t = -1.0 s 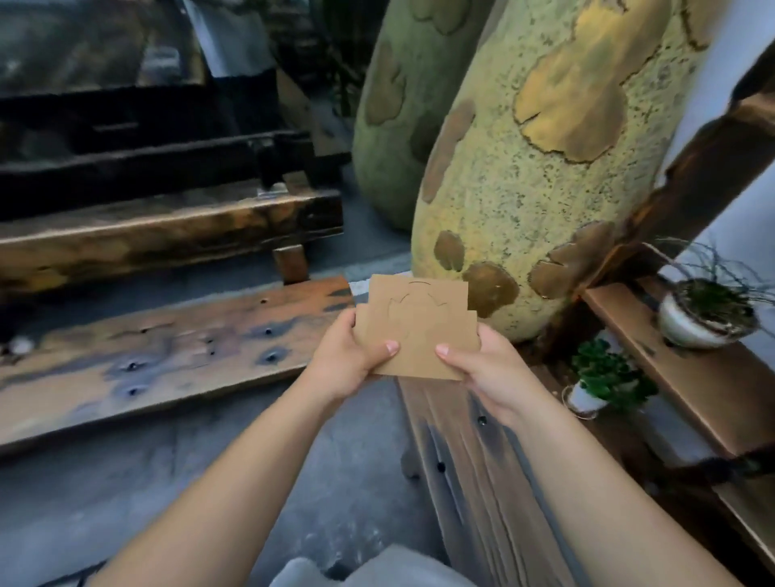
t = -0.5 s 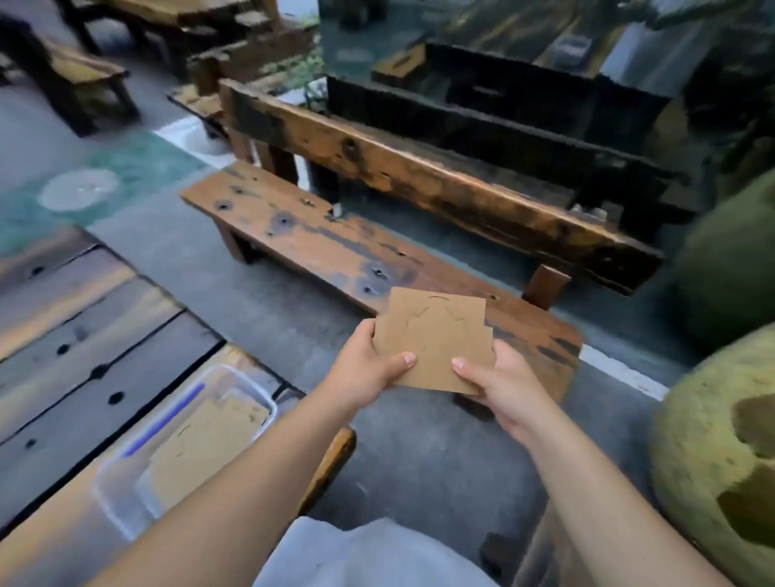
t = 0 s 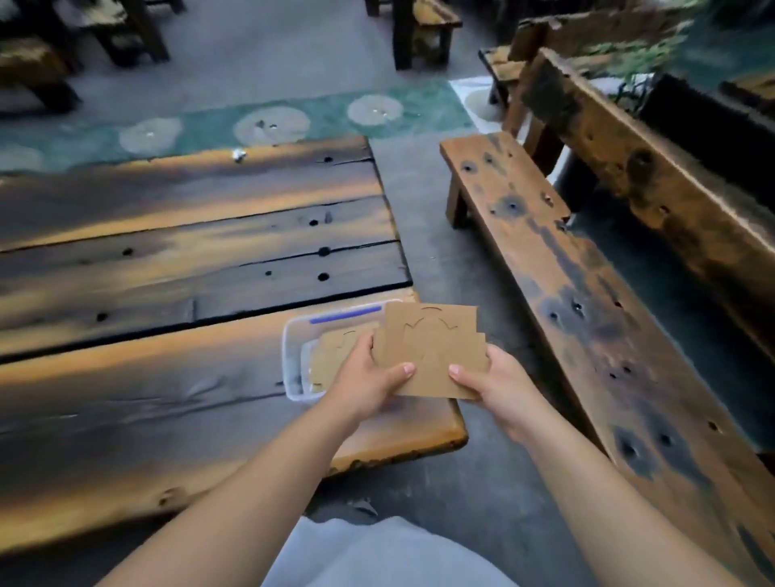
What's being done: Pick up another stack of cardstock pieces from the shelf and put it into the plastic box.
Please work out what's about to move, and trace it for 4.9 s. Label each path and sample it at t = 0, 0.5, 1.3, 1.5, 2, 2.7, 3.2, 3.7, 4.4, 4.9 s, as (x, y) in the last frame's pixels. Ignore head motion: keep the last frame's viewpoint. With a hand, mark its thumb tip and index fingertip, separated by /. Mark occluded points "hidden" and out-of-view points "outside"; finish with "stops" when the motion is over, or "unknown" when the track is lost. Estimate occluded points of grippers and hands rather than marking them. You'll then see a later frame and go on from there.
stack of brown cardstock pieces: (430, 350) (357, 353) (357, 358) (355, 356) (355, 358) (353, 359) (351, 363) stops
left hand: (413, 364)/(392, 335) (345, 364)/(320, 352) (341, 373)/(311, 354) (345, 365)/(318, 324) (343, 363)/(329, 334) (342, 365)/(327, 340) (343, 355)/(332, 344) (317, 335)/(330, 351) (324, 339)/(336, 352) (335, 341)/(340, 358)
right hand: (448, 369)/(455, 351) (372, 364)/(391, 340) (373, 365)/(392, 349) (361, 360)/(393, 334) (358, 358)/(384, 336) (345, 344)/(381, 326) (344, 340)/(370, 323) (374, 308)/(401, 330) (363, 322)/(383, 347) (361, 321)/(389, 347)

